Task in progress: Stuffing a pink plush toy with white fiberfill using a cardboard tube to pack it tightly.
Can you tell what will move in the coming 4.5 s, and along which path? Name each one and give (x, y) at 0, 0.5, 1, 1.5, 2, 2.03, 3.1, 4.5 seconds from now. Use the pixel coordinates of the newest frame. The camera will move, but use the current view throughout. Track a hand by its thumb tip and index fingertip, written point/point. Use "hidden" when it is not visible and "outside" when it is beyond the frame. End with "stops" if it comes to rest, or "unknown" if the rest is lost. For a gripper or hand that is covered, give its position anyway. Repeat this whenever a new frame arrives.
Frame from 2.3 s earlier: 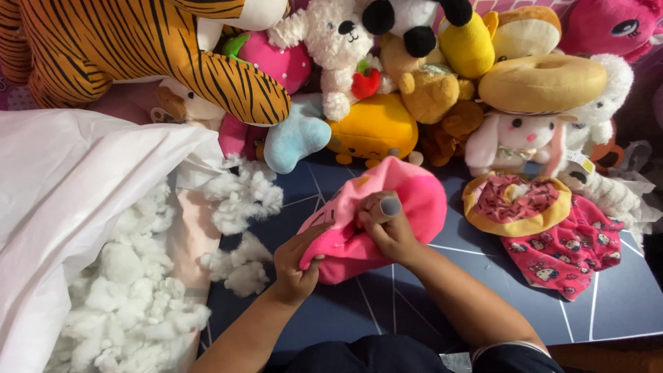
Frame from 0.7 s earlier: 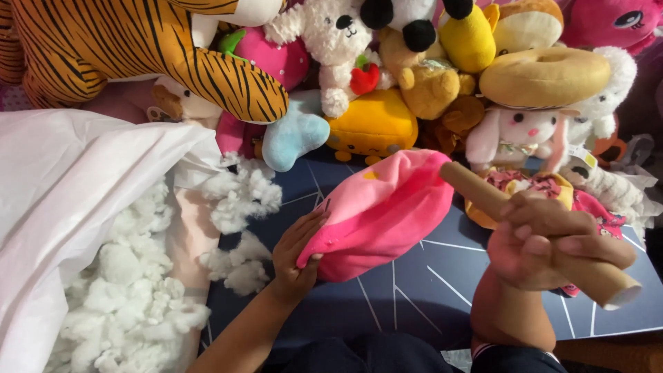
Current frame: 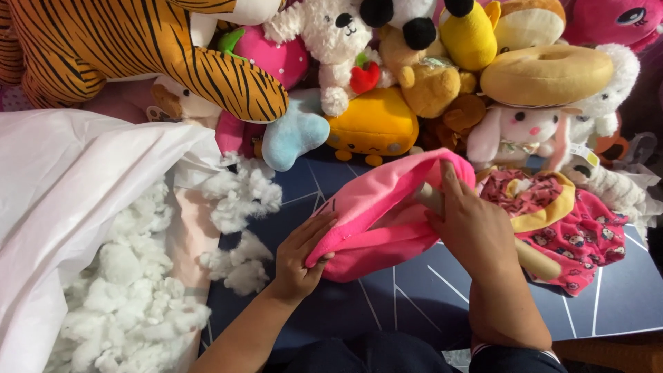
pink cat-face plush cover: (383, 216) (378, 210) (376, 212) (365, 209) (365, 208) (365, 208) (371, 211) (369, 225)
brown cardboard tube: (485, 233) (479, 198) (480, 191) (520, 200) (488, 216) (487, 216) (513, 205) (402, 198)
left hand: (336, 256)/(338, 222) (314, 229)/(310, 212) (307, 229)/(302, 218) (300, 228)/(292, 215) (299, 229)/(292, 216) (300, 230)/(293, 216) (307, 237)/(302, 221) (322, 248)/(315, 236)
right hand: (434, 220)/(447, 161) (437, 195)/(457, 170) (478, 203)/(466, 186) (503, 198)/(551, 210) (485, 222)/(531, 219) (485, 223)/(530, 219) (581, 215)/(572, 200) (392, 191)/(402, 184)

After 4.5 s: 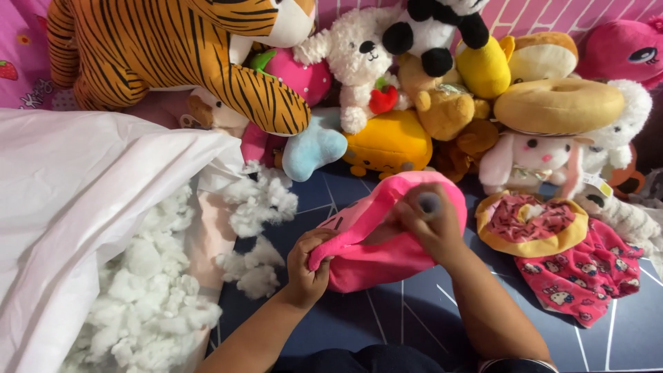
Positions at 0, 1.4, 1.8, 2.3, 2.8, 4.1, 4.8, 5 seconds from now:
brown cardboard tube: (414, 212) (412, 236) (410, 218) (432, 222) (442, 250) (427, 259) (441, 254) (444, 246)
left hand: (334, 255)/(328, 244) (336, 253)/(333, 242) (338, 254)/(334, 244) (342, 257)/(337, 245) (336, 258)/(332, 244) (334, 259)/(333, 245) (340, 270)/(338, 254) (345, 278)/(341, 262)
right hand: (405, 206)/(414, 199) (381, 237)/(395, 235) (396, 211)/(406, 204) (417, 209)/(427, 206) (412, 244)/(413, 247) (424, 270)/(439, 269) (424, 250)/(437, 247) (434, 246)/(452, 246)

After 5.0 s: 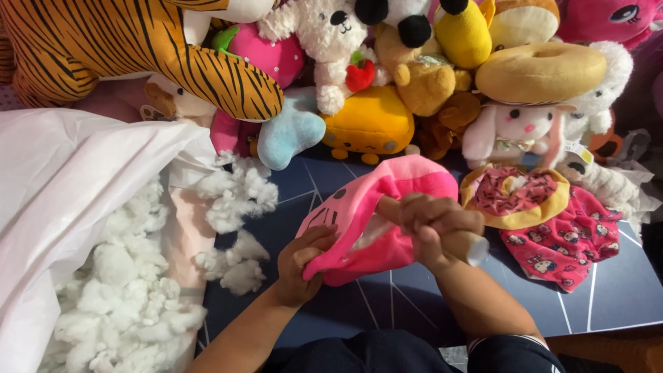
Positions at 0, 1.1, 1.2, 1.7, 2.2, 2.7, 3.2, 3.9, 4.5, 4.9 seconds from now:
brown cardboard tube: (430, 228) (404, 231) (392, 231) (403, 249) (431, 204) (450, 180) (448, 201) (412, 214) (392, 234) (386, 239)
left hand: (330, 268)/(325, 251) (329, 262)/(327, 248) (330, 261)/(327, 246) (331, 264)/(327, 246) (325, 256)/(323, 244) (331, 258)/(326, 245) (330, 259)/(327, 246) (336, 262)/(331, 248) (328, 255)/(328, 242) (328, 253)/(327, 238)
right hand: (420, 229)/(438, 227) (386, 226)/(401, 228) (365, 228)/(378, 228) (373, 256)/(391, 250) (406, 195)/(418, 190) (430, 169)/(430, 168) (437, 188)/(440, 192) (402, 210)/(415, 202) (367, 241)/(381, 236) (357, 248)/(371, 244)

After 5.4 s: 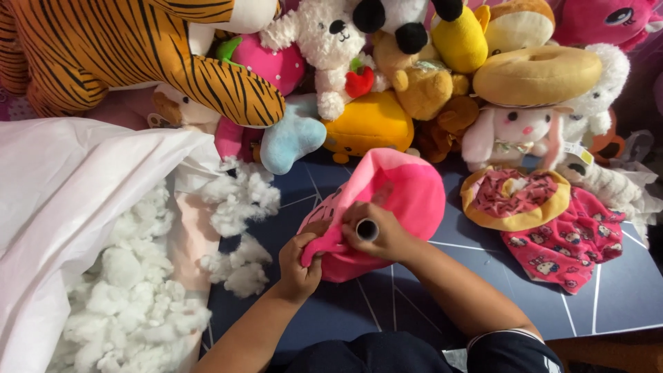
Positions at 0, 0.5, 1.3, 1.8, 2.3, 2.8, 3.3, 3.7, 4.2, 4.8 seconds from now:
pink cat-face plush cover: (371, 212) (367, 217) (366, 217) (369, 217) (368, 217) (368, 216) (370, 215) (371, 215) (372, 215) (341, 206)
brown cardboard tube: (365, 230) (382, 204) (438, 198) (405, 206) (435, 213) (411, 206) (403, 230) (410, 239) (406, 227) (561, 182)
left hand: (328, 250)/(324, 237) (330, 255)/(327, 241) (328, 254)/(326, 240) (330, 258)/(327, 242) (330, 262)/(329, 247) (332, 260)/(329, 246) (332, 262)/(331, 246) (333, 263)/(332, 248) (333, 261)/(332, 247) (317, 281)/(329, 256)
right hand: (342, 232)/(352, 225) (369, 202)/(377, 198) (411, 186)/(418, 188) (388, 195)/(386, 193) (416, 199)/(422, 191) (404, 192)/(411, 196) (395, 225)/(398, 230) (406, 233)/(418, 242) (389, 221)/(393, 227) (582, 162)/(575, 157)

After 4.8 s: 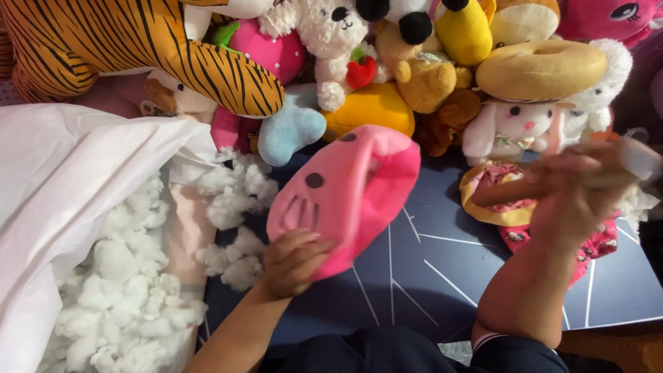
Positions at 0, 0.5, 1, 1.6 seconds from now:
pink cat-face plush cover: (342, 199) (360, 218) (347, 203) (350, 202)
brown cardboard tube: (565, 178) (383, 193) (396, 147) hidden
left hand: (316, 275)/(328, 250) (374, 288)/(378, 288) (344, 257)/(352, 248) (280, 266)/(267, 226)
right hand: (587, 158)/(579, 152) (362, 202)/(375, 170) (389, 156)/(395, 135) (435, 192)/(434, 167)

